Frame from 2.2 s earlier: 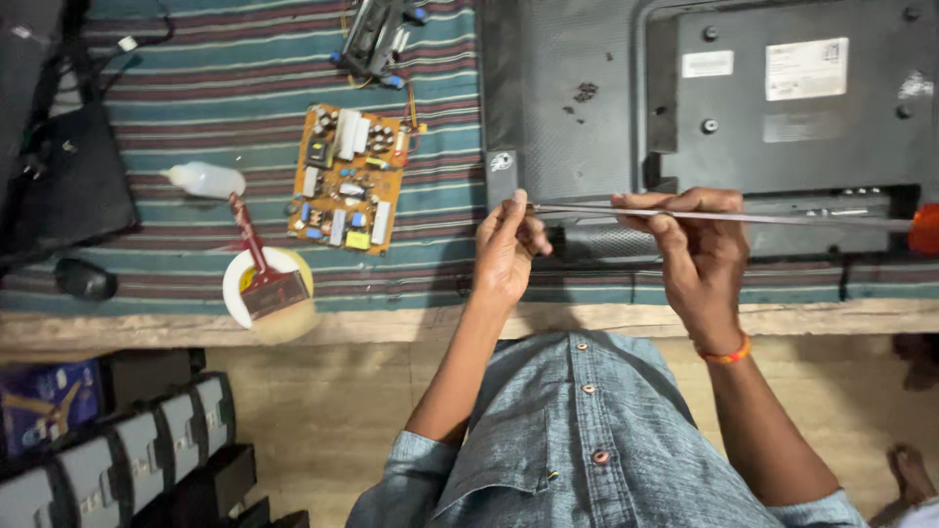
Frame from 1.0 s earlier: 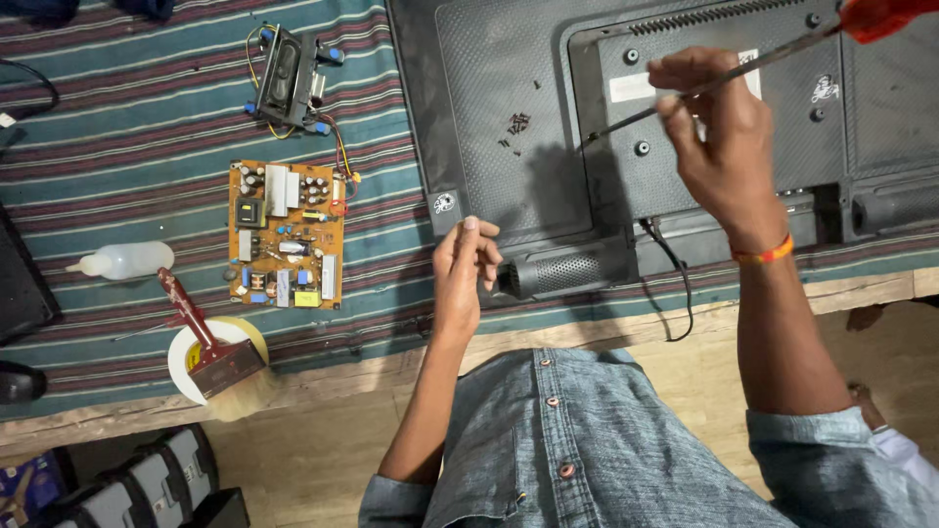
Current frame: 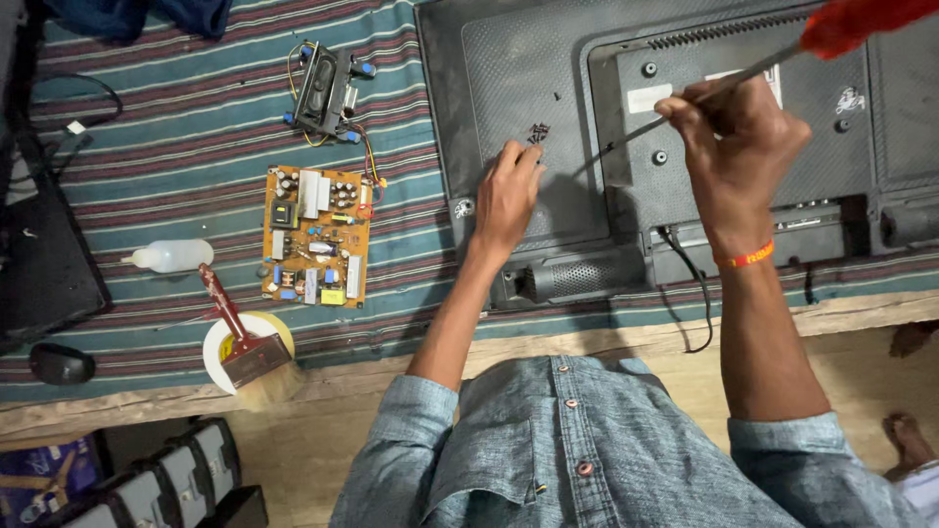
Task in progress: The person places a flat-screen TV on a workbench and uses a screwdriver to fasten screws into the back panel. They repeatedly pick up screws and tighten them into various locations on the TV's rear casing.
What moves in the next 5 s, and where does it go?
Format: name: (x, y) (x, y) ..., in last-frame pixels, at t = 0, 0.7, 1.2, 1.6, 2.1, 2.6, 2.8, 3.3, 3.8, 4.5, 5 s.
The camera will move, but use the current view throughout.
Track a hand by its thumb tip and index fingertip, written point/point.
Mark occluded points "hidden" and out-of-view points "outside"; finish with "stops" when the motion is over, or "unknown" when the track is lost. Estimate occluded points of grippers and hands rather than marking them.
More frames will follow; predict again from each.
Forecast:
long red-handled screwdriver: (770, 62) (763, 67) (884, 163) outside outside outside outside outside outside outside outside
small black screw: hidden hidden (564, 173) (616, 195) (735, 212) outside outside outside (934, 93) outside hidden
left hand: (542, 170)/(539, 152) (556, 188)/(554, 182) (555, 177)/(570, 181) (593, 195)/(609, 195) (689, 194)/(696, 212) (678, 196)/(690, 213) (678, 194)/(692, 211) (679, 190)/(694, 204) (559, 168)/(554, 163) (550, 153)/(544, 151) (613, 199)/(626, 207)
right hand: (673, 89)/(688, 86) (664, 98)/(673, 101) (790, 145)/(826, 142) (837, 221)/(862, 244) (919, 248)/outside outside outside outside outside outside (906, 238)/(933, 247)

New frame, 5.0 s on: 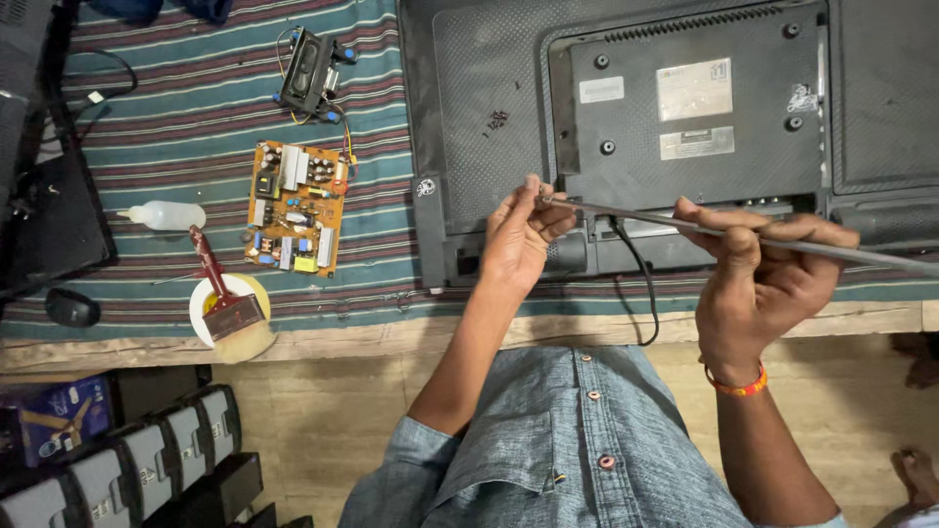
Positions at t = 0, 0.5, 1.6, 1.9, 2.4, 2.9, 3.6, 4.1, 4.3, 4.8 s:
long red-handled screwdriver: (851, 254) (729, 273) (498, 203) (474, 200) (438, 228) (438, 221) (439, 234) (410, 187) (316, 267) (476, 255)
small black screw: (544, 199) (491, 220) hidden hidden hidden hidden hidden hidden hidden hidden
left hand: (529, 182)/(546, 191) (483, 212)/(499, 214) (356, 271)/(384, 277) (358, 269)/(388, 275) (365, 246)/(390, 254) (374, 228)/(390, 238) (401, 335)/(365, 215) (466, 232)/(482, 187) (393, 230)/(445, 178) (429, 148)/(430, 148)
right hand: (748, 218)/(778, 228) (650, 241)/(674, 257) (428, 229)/(431, 226) (419, 232)/(426, 225) (396, 254)/(395, 238) (400, 256)/(398, 244) (433, 260)/(430, 244) (371, 244)/(346, 175) (297, 239)/(265, 164) (438, 236)/(437, 221)

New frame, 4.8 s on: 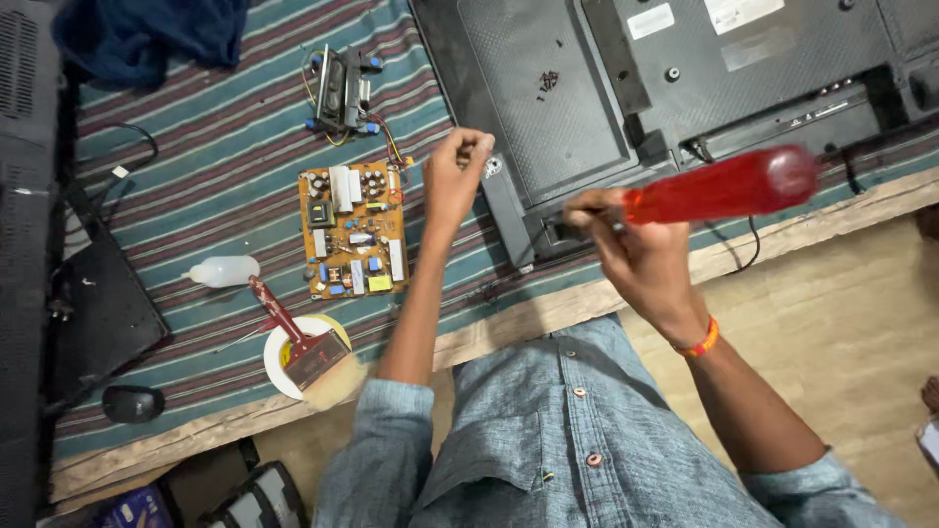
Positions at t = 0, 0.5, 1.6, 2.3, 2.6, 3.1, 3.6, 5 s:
long red-handled screwdriver: (634, 205) (871, 202) (712, 218) (656, 167) (613, 116) (548, 77) (542, 78) (606, 77)
small black screw: hidden hidden (463, 208) (451, 177) (445, 167) (449, 168) (455, 170) hidden
left hand: (488, 140)/(485, 141) (548, 111)/(539, 98) (451, 202)/(467, 207) (438, 190)/(470, 207) (450, 212)/(473, 228) (450, 210)/(472, 223) (445, 204)/(461, 218) (488, 92)/(482, 93)
right hand: (581, 199)/(581, 183) (857, 184)/(844, 191) (647, 202)/(661, 206) (552, 163)/(564, 166) (514, 131)/(533, 134) (490, 122)/(494, 114) (481, 130)/(482, 111) (529, 130)/(531, 118)

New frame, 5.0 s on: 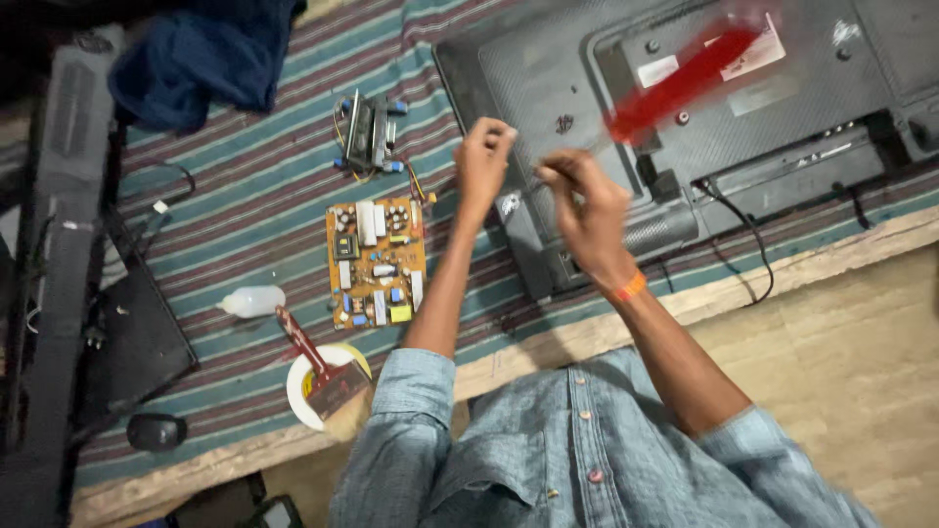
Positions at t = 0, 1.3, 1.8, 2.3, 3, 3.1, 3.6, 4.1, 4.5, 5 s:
long red-handled screwdriver: (624, 125) (799, 226) (777, 247) (752, 262) (699, 282) (665, 284) (588, 295) (576, 301) (569, 287) (579, 306)
small black screw: hidden (510, 222) (515, 232) (514, 246) (521, 303) (518, 305) hidden hidden hidden hidden
left hand: (512, 135)/(506, 135) (506, 223)/(515, 213) (500, 225)/(513, 234) (501, 230)/(510, 242) (452, 295)/(449, 287) (453, 293)/(455, 289) (451, 291)/(459, 292) (469, 264)/(476, 265) (491, 238)/(496, 240) (534, 147)/(527, 134)
right hand: (552, 170)/(554, 160) (683, 218)/(685, 220) (642, 236)/(652, 233) (613, 254)/(621, 249) (582, 298)/(587, 290) (566, 300)/(570, 291) (531, 312)/(536, 293) (529, 307)/(533, 296) (538, 298)/(541, 289) (542, 313)/(531, 292)

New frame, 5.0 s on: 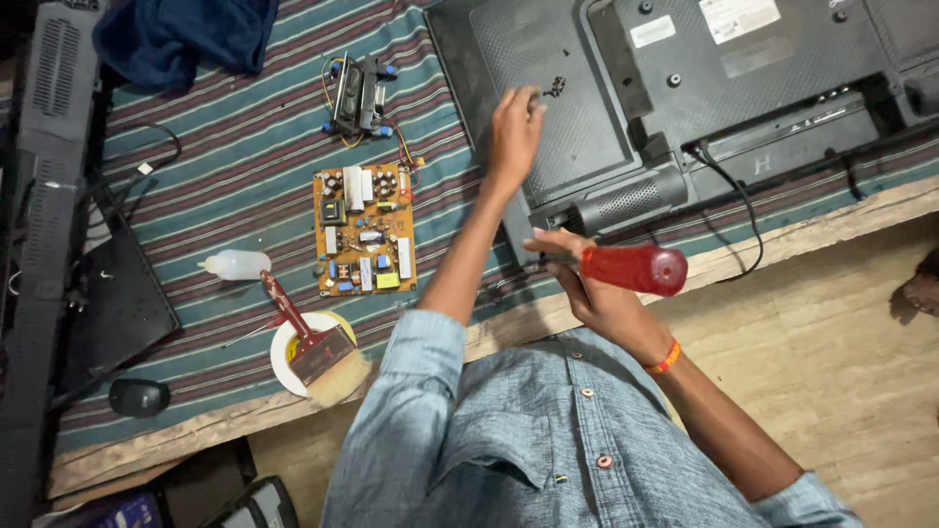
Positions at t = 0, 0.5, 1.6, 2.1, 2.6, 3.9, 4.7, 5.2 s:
long red-handled screwdriver: (591, 261) (581, 254) (900, 273) (900, 311) outside (884, 114) (909, 139) (923, 140)
small black screw: hidden hidden (560, 221) (598, 224) (686, 191) (801, 176) hidden hidden
left hand: (542, 107)/(536, 92) (535, 95)/(530, 94) (540, 214)/(558, 220) (576, 211)/(595, 226) (649, 186)/(676, 196) (695, 247)/(679, 252) (591, 146)/(584, 148) (553, 94)/(546, 86)
right hand: (552, 269)/(542, 247) (568, 270)/(548, 254) (730, 240)/(765, 247) (739, 260)/(770, 263) (833, 252)/(872, 256) (815, 163)/(839, 154) (816, 158)/(841, 155) (813, 147)/(820, 143)

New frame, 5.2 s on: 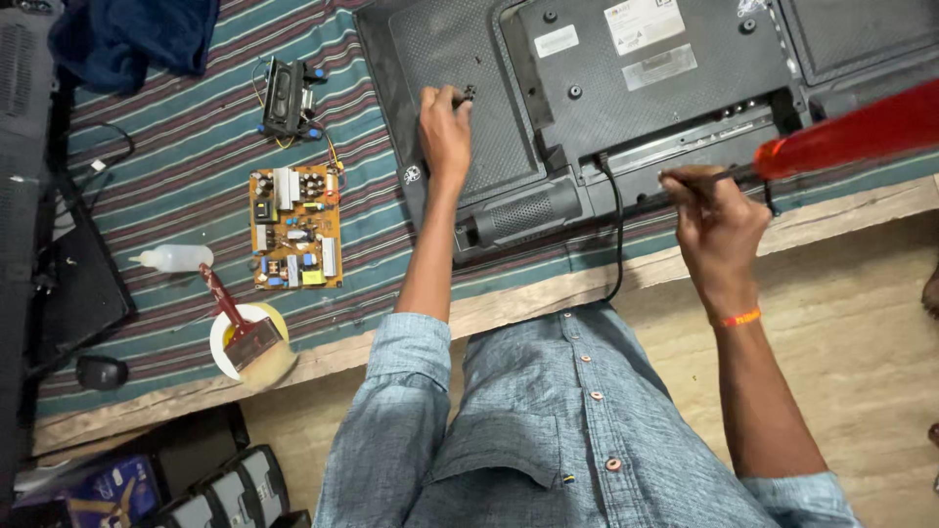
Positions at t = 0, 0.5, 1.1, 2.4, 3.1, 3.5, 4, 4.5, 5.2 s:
long red-handled screwdriver: (756, 167) (739, 167) (844, 217) (801, 251) (802, 219) (795, 220) (799, 225) (796, 230) (750, 121)
small black screw: hidden hidden (550, 192) (557, 196) (581, 187) (583, 184) (586, 182) (583, 183) (565, 170)
left hand: (466, 104)/(458, 97) (472, 125)/(471, 120) (538, 195)/(552, 196) (545, 189)/(578, 202) (591, 220)/(601, 195) (591, 222)/(603, 196) (594, 224)/(604, 196) (595, 225)/(605, 195) (539, 207)/(556, 206)
right hand: (665, 170)/(670, 166) (667, 181)/(675, 166) (714, 187)/(735, 196) (663, 212)/(688, 224) (666, 190)/(682, 195) (658, 191)/(673, 195) (664, 191)/(681, 196) (659, 193)/(675, 197) (620, 146)/(634, 141)

